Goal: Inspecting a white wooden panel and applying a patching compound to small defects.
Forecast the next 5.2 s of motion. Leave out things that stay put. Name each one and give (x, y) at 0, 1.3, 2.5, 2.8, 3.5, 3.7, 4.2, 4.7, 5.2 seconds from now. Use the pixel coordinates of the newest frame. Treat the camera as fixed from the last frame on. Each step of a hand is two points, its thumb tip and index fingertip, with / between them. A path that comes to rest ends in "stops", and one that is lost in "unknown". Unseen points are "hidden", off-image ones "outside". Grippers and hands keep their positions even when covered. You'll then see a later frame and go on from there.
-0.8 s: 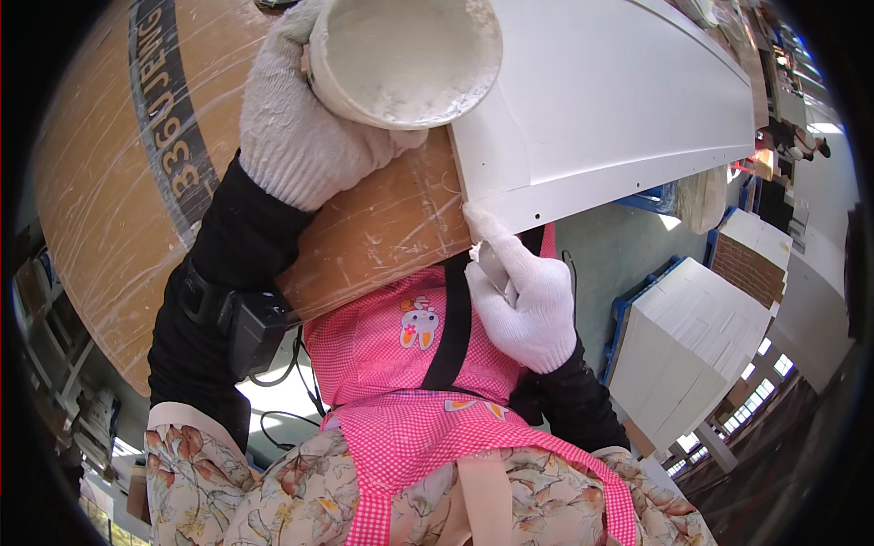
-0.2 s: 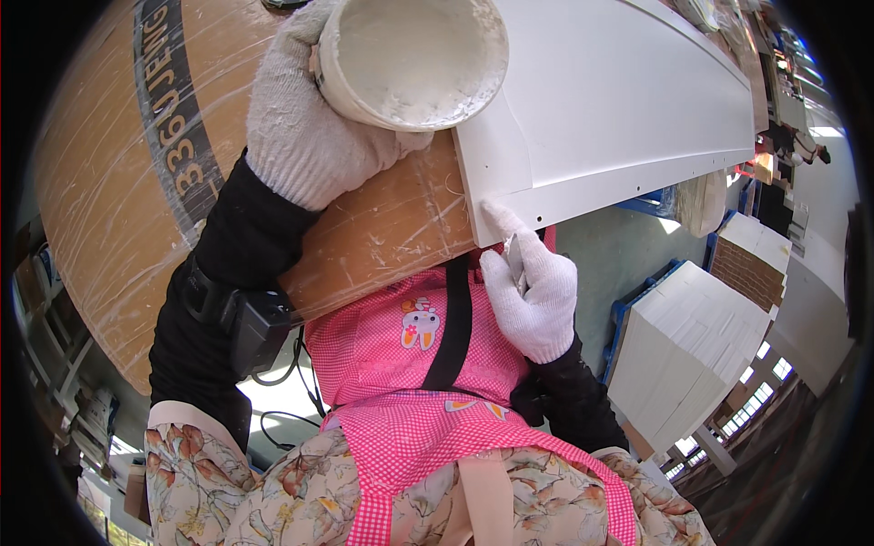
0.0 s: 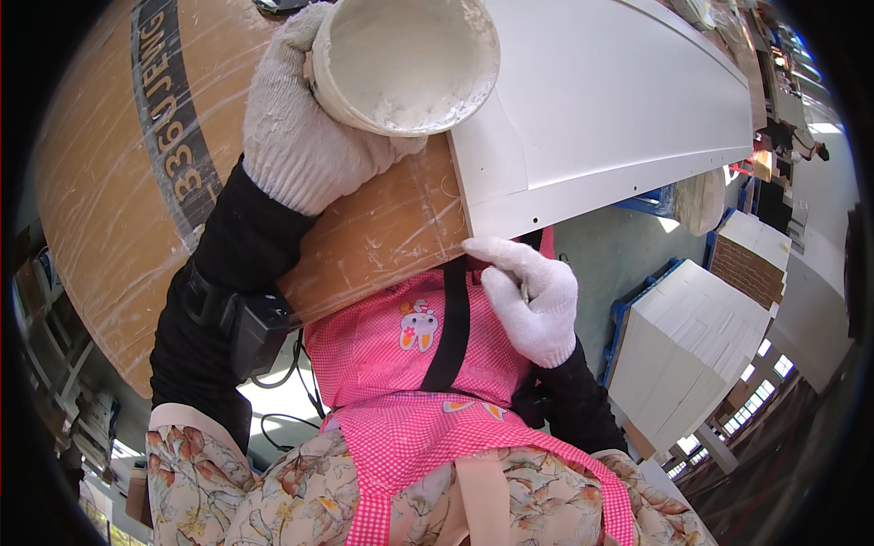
white putty jar with green label: (404, 64) (386, 47) (436, 101) (428, 106) (435, 108) (443, 120) (442, 127) (431, 105) (416, 99)
small metal scraper blade: (522, 287) (568, 184) hidden hidden (445, 189) (448, 200) (453, 225) (526, 189) (545, 180)
left hand: (298, 12)/(404, 5) (303, 15)/outside (345, 31)/(437, 24) (350, 32)/(441, 25) (354, 30)/(449, 25) (369, 39)/(460, 40) (373, 48)/(459, 46) (356, 31)/(439, 28) (333, 33)/(415, 14)
right hand: (486, 274)/(474, 243) (562, 213)/(486, 202) (482, 208)/(455, 153) (475, 208)/(457, 163) (481, 223)/(468, 174) (473, 244)/(470, 205) (506, 278)/(499, 238) (555, 221)/(518, 197) (552, 281)/(526, 223)

